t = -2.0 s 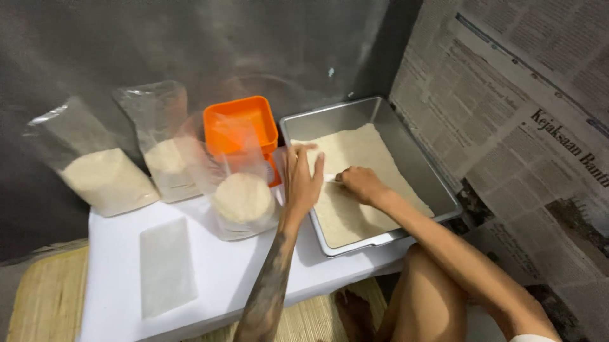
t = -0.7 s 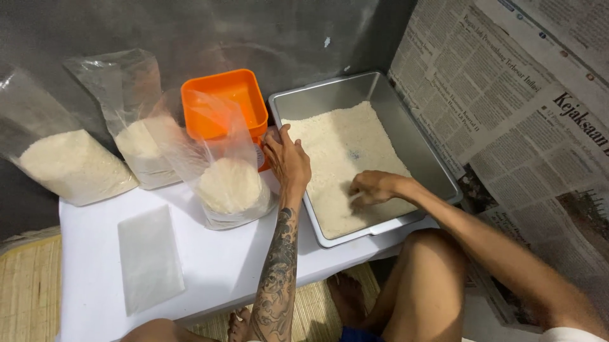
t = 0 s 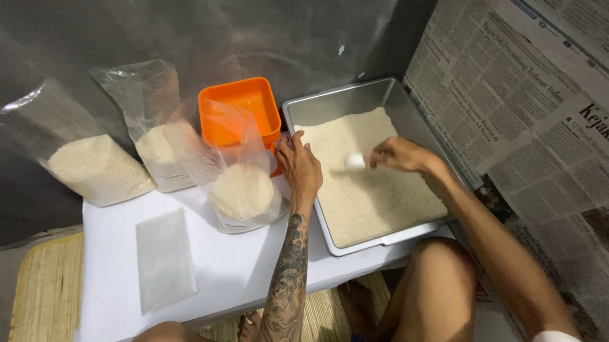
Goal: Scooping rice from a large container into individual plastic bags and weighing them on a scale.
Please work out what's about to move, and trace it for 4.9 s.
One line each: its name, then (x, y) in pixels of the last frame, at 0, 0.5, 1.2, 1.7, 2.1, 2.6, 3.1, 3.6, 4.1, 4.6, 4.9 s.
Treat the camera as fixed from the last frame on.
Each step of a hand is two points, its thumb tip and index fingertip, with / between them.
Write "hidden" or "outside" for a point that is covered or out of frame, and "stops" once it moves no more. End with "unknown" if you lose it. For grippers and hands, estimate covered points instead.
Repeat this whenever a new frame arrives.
white plastic measuring scoop: (360, 161) (330, 196) (373, 129) (382, 135) (361, 151) (357, 160) (356, 146) (322, 104) (209, 111) (210, 111) (370, 97)
left hand: (307, 144)/(303, 132) (306, 146)/(304, 132) (305, 147)/(304, 135) (305, 147)/(304, 135) (305, 147)/(303, 135) (306, 147)/(302, 137) (315, 150)/(304, 134) (261, 129)/(263, 107) (145, 124)/(168, 159) (148, 119)/(175, 152) (301, 151)/(311, 135)
right hand: (372, 156)/(375, 168) (345, 186)/(354, 189) (387, 129)/(388, 135) (389, 139)/(389, 149) (374, 151)/(375, 157) (364, 160)/(364, 161) (367, 148)/(368, 155) (339, 108)/(339, 119) (235, 110)/(237, 109) (252, 118)/(248, 116) (381, 113)/(379, 112)

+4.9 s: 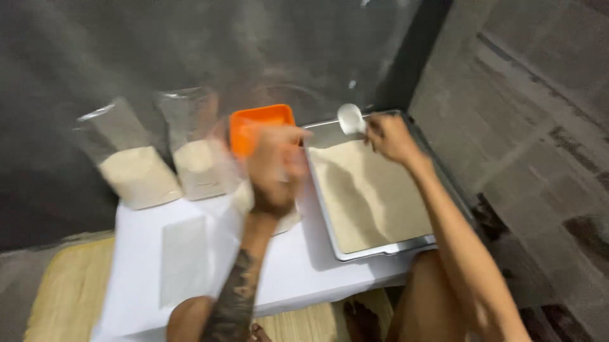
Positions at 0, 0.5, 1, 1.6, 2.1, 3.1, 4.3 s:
white plastic measuring scoop: (355, 121) (369, 149) (347, 174) (343, 163) (296, 107) (240, 102) (343, 173)
left hand: (296, 150)/(305, 141) (323, 165)/(318, 155) (315, 165)/(315, 160) (321, 164)/(327, 144) (192, 137)/(210, 126) (179, 150)/(184, 140) (316, 174)/(321, 156)
right hand: (365, 133)/(364, 132) (372, 161)/(374, 164) (355, 179)/(353, 180) (354, 164)/(355, 171) (308, 111)/(306, 122) (265, 118)/(257, 107) (354, 175)/(350, 176)

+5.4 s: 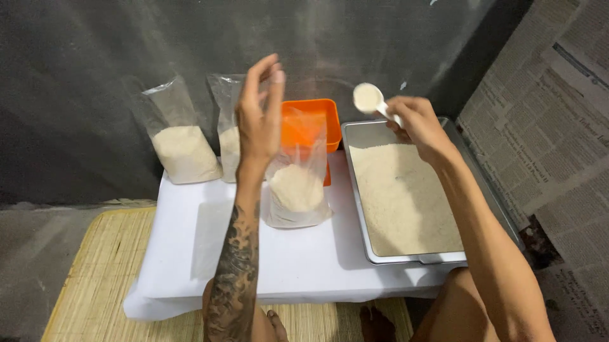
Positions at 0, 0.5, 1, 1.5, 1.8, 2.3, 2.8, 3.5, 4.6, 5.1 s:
white plastic measuring scoop: (375, 102) (293, 108) (320, 88) (423, 163) (403, 180) (399, 181) (409, 162) (307, 95) (388, 183) (390, 186)
left hand: (283, 80)/(278, 59) (250, 110)/(263, 97) (252, 113)/(267, 102) (382, 155)/(391, 143) (401, 158)/(396, 154) (392, 158)/(392, 160) (393, 148)/(396, 141) (227, 133)/(230, 114) (255, 137)/(266, 120) (242, 137)/(257, 130)
right hand: (388, 110)/(378, 117) (319, 116)/(319, 114) (346, 101)/(342, 101) (430, 174)/(433, 175) (416, 186)/(415, 183) (410, 181)/(411, 189) (420, 167)/(421, 174) (330, 98)/(327, 109) (399, 191)/(397, 185) (445, 252)/(436, 255)

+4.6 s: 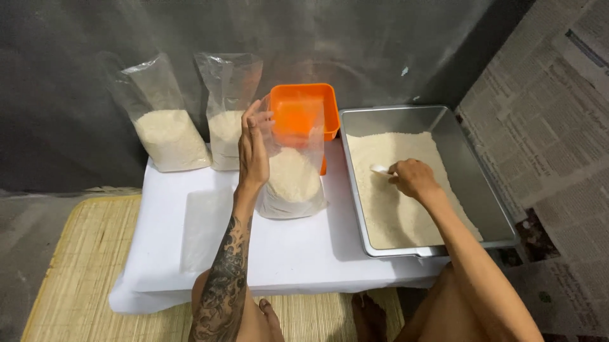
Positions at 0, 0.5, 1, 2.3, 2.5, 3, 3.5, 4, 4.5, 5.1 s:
clear plastic bag of rice: (292, 173) (292, 173) (295, 168) (286, 196) (270, 208) (279, 205) (279, 199) (293, 189) (292, 189) (269, 169)
left hand: (248, 120)/(258, 102) (233, 121)/(249, 113) (249, 123)/(259, 132) (252, 219)/(248, 208) (249, 236)/(240, 222) (253, 221)/(243, 207) (254, 221)/(254, 203) (241, 185)/(272, 170) (290, 243)/(275, 188) (267, 240)/(243, 167)
right hand: (393, 178)/(391, 172) (455, 245)/(443, 247) unknown

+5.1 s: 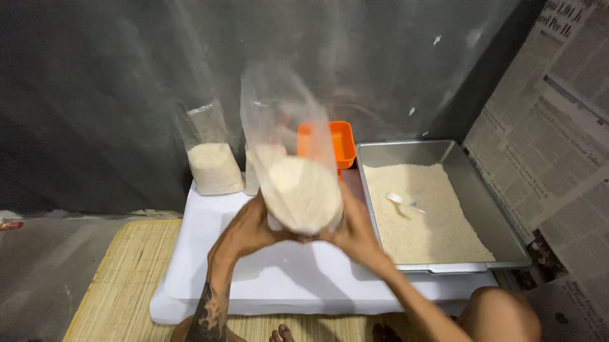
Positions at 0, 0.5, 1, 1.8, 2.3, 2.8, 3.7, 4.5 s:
clear plastic bag of rice: (300, 185) (335, 73) (332, 91) (327, 101) (328, 105) (328, 104) (329, 103) (337, 80)
left hand: (298, 242)/(279, 182) (335, 126)/(312, 81) (329, 129)/(311, 94) (328, 137)/(308, 101) (327, 131)/(304, 90) (320, 130)/(297, 93) (333, 139)/(305, 92) (326, 135)/(310, 61)
right hand: (307, 235)/(322, 178) (340, 132)/(347, 74) (329, 137)/(338, 90) (328, 142)/(339, 95) (333, 139)/(344, 95) (336, 135)/(350, 93) (336, 141)/(344, 99) (344, 134)/(348, 84)

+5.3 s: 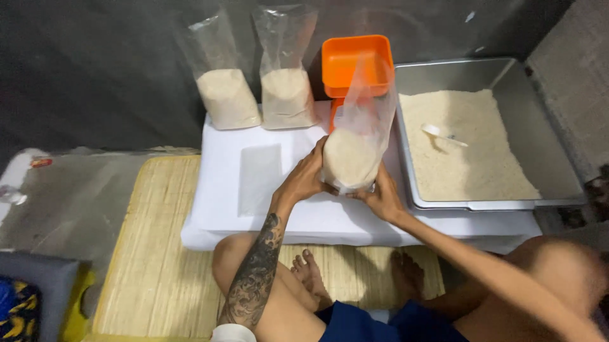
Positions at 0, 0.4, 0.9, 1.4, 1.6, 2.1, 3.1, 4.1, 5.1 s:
clear plastic bag of rice: (354, 152) (356, 149) (355, 139) (348, 151) (333, 162) (340, 156) (349, 154) (353, 149) (213, 117)
flat empty plastic bag: (260, 180) (260, 180) (260, 180) (260, 180) (260, 180) (260, 180) (260, 180) (272, 193) (255, 187)
left hand: (337, 198)/(329, 135) (346, 189)/(343, 135) (351, 176)/(327, 148) (313, 165)/(314, 140) (289, 174)/(300, 145) (301, 172)/(305, 156) (298, 151)/(325, 130) (305, 159)/(289, 146) (174, 112)/(184, 107)
right hand: (348, 195)/(365, 153) (348, 188)/(371, 151) (343, 182)/(374, 143) (391, 143)/(374, 132) (395, 144)/(364, 129) (384, 150)/(363, 138) (350, 185)/(376, 151) (324, 184)/(368, 155) (225, 164)/(228, 110)

